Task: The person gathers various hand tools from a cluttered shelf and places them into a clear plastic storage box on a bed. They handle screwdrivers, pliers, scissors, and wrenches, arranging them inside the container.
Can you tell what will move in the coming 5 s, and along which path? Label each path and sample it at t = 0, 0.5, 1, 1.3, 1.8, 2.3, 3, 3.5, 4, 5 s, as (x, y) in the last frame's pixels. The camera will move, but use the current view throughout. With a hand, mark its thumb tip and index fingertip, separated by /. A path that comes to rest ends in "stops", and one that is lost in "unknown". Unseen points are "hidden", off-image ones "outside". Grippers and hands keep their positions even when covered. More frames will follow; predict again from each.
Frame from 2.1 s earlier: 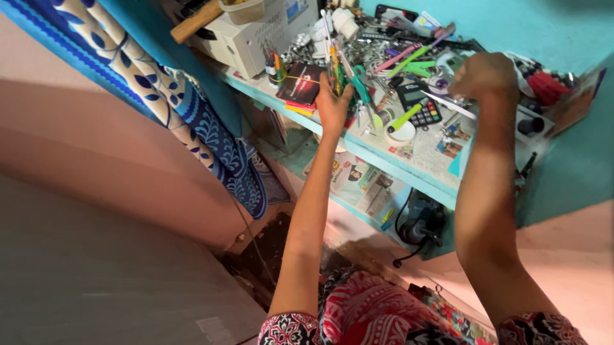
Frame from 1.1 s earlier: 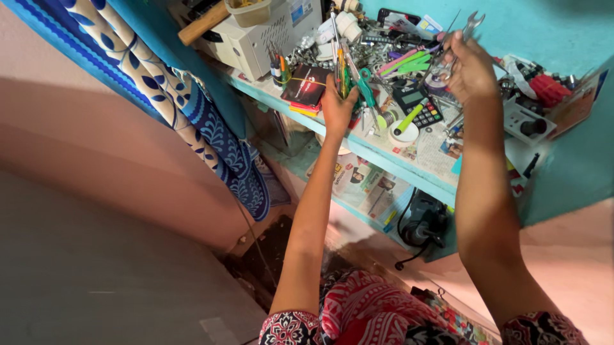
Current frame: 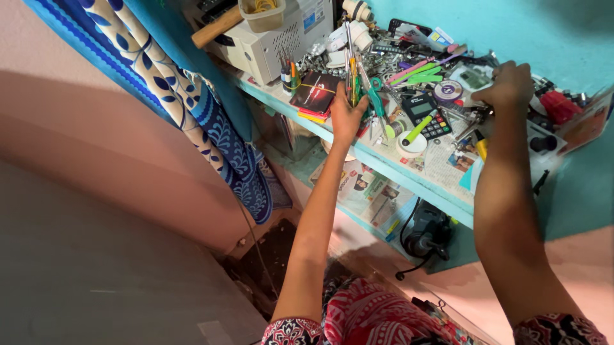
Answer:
bunch of green and yellow screwdrivers: (353, 79) (352, 78) (351, 78) (350, 79) (349, 81) (348, 81) (346, 80) (346, 80) (347, 82) (339, 84)
green-handled wire stripper pliers: (372, 92) (372, 93) (370, 92) (369, 92) (368, 94) (366, 94) (365, 93) (364, 93) (366, 96) (358, 94)
steel wrenches and tweezers bunch: (462, 51) (493, 53) (503, 52) (514, 46) (422, 62) (429, 53) (469, 37) (431, 61) (431, 45) (375, 55)
left hand: (366, 98)/(352, 90) (366, 97)/(352, 89) (365, 96)/(351, 89) (364, 96)/(349, 88) (361, 98)/(346, 92) (361, 99)/(345, 91) (360, 97)/(343, 88) (359, 98)/(343, 91) stops
right hand: (473, 99)/(500, 77) (492, 78)/(505, 70) (514, 69)/(523, 62) (508, 60)/(521, 58) (423, 72)/(418, 74) (430, 65)/(420, 52) (467, 55)/(456, 50) (423, 80)/(439, 72) (426, 52)/(434, 51) (370, 68)/(370, 69)

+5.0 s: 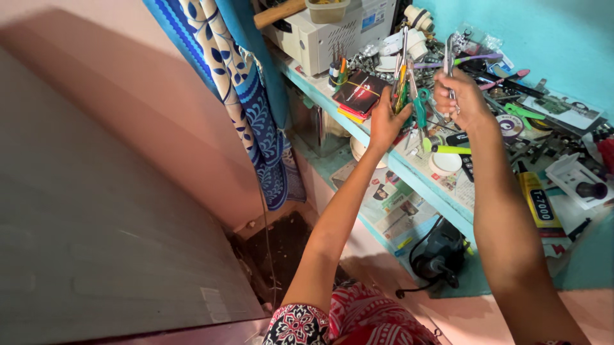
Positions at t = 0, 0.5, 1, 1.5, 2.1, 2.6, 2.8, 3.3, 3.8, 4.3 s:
bunch of green and yellow screwdrivers: (400, 84) (398, 86) (392, 88) (395, 88) (393, 85) (385, 77) (401, 87) (404, 84) (503, 108) outside
green-handled wire stripper pliers: (416, 100) (421, 95) (428, 84) (427, 86) (413, 83) (405, 75) (422, 91) (448, 90) (570, 142) outside
steel wrenches and tweezers bunch: (449, 65) (447, 74) (466, 67) (462, 67) (450, 66) (435, 67) (437, 72) (481, 77) outside outside
left hand: (412, 106)/(398, 95) (411, 103)/(398, 96) (405, 105)/(396, 99) (409, 106)/(399, 98) (408, 102)/(397, 93) (400, 102)/(392, 83) (406, 114)/(402, 89) (420, 103)/(414, 89) (530, 142)/(515, 133) outside
right hand: (439, 77)/(439, 78) (433, 89)/(439, 90) (450, 73)/(449, 85) (447, 76)/(443, 85) (439, 73)/(432, 81) (428, 78)/(427, 90) (416, 93)/(419, 97) (444, 85)/(439, 83) (571, 129)/(559, 129) outside

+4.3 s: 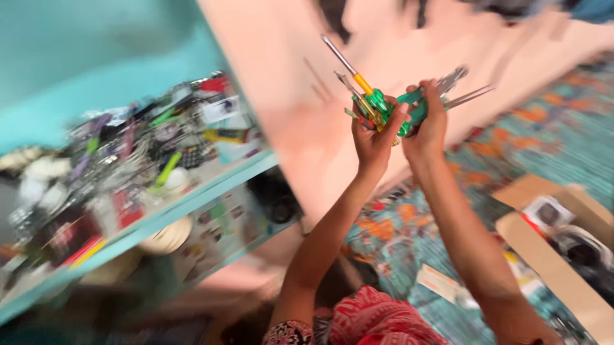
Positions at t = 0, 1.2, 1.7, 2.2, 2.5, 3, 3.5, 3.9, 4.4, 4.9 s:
bunch of green and yellow screwdrivers: (369, 101) (550, 161) (544, 169) (534, 168) (535, 162) (534, 157) outside outside outside outside
green-handled wire stripper pliers: (424, 99) (586, 212) (585, 201) (578, 192) (581, 189) (593, 178) outside outside outside outside
steel wrenches and tweezers bunch: (462, 98) outside outside (613, 201) outside outside outside outside outside outside
left hand: (402, 111)/(386, 104) (563, 190)/(558, 175) (551, 196)/(547, 180) (541, 196)/(540, 179) (540, 193)/(536, 181) (548, 186)/(538, 172) outside outside outside outside
right hand: (433, 84)/(423, 89) (586, 207)/(584, 200) (580, 202)/(580, 188) (573, 198)/(575, 179) (586, 209)/(585, 194) outside outside outside outside outside

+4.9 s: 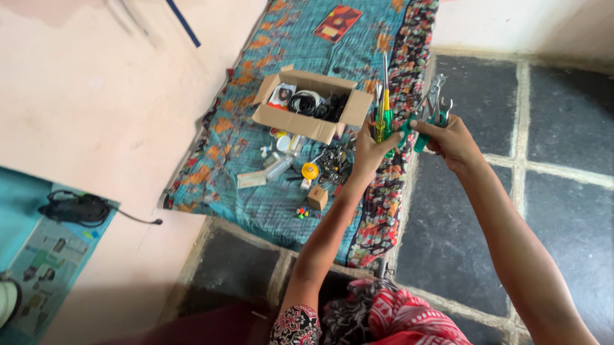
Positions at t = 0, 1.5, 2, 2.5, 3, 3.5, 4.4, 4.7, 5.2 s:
bunch of green and yellow screwdrivers: (383, 113) outside outside outside outside outside outside outside outside
green-handled wire stripper pliers: (422, 115) outside outside outside outside outside outside outside outside
steel wrenches and tweezers bunch: (442, 109) outside outside outside outside outside outside outside outside
left hand: (402, 134)/(389, 120) outside outside outside outside outside outside outside outside
right hand: (414, 125)/(421, 132) outside outside outside outside outside outside outside outside

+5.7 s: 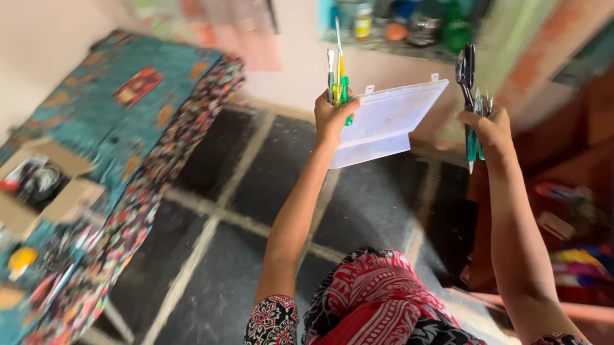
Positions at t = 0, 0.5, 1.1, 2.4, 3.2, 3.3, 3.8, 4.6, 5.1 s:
bunch of green and yellow screwdrivers: (338, 82) (173, 102) outside outside outside outside outside outside outside
green-handled wire stripper pliers: (475, 134) (305, 103) (119, 127) outside outside outside outside outside outside
steel wrenches and tweezers bunch: (483, 105) (299, 77) (96, 104) outside outside outside outside outside outside
large black scissors: (467, 88) (285, 68) (77, 101) outside outside outside outside outside outside
clear plastic hinged storage box: (386, 121) (223, 123) (48, 159) outside outside outside outside outside outside
left hand: (358, 102)/(350, 97) (204, 109)/(194, 108) (31, 157)/(18, 158) outside outside outside outside outside outside
right hand: (462, 117)/(467, 116) (284, 90)/(290, 93) (83, 118)/(96, 119) outside outside outside outside outside outside

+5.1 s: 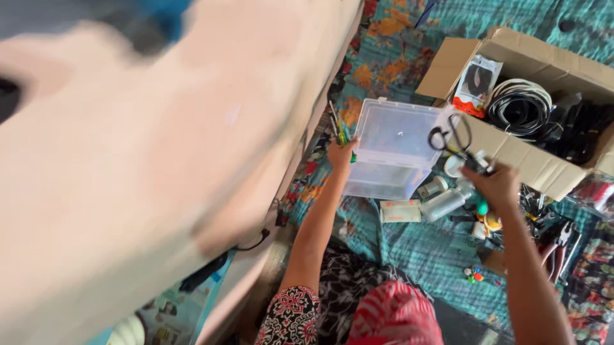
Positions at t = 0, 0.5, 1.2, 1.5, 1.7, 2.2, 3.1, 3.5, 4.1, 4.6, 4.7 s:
bunch of green and yellow screwdrivers: (341, 132) (353, 104) (382, 157) (385, 153) (388, 153) (349, 102) (401, 169) (392, 170) (384, 172) stops
green-handled wire stripper pliers: (482, 194) (431, 207) (414, 190) (412, 188) (410, 189) (416, 196) (410, 196) (401, 178) (406, 193) (413, 213) (413, 213)
steel wrenches and tweezers bunch: (485, 165) (440, 187) (429, 174) (426, 171) (425, 171) (432, 180) (423, 184) (408, 175) (419, 188) (434, 206) (434, 206)
large black scissors: (460, 149) (426, 170) (423, 158) (418, 155) (418, 154) (428, 163) (418, 166) (405, 160) (402, 169) stops
clear plastic hinged storage box: (391, 149) (397, 133) (408, 129) (407, 124) (404, 122) (383, 107) (365, 113) stops
left hand: (359, 137)/(351, 141) (368, 114)/(358, 114) (380, 171)/(382, 163) (385, 168)/(385, 159) (390, 166)/(391, 158) (361, 113)/(349, 99) (399, 183)/(393, 176) (393, 189)/(387, 173) (405, 194)/(408, 168) (535, 215)/(556, 175) (583, 237)/(613, 197)
right hand: (462, 173)/(482, 169) (423, 189)/(429, 193) (413, 169)/(416, 171) (408, 169)/(413, 172) (408, 169)/(414, 171) (417, 177)/(422, 177) (409, 181)/(413, 182) (393, 183)/(413, 177) (428, 190)/(447, 176) (597, 250)/outside outside

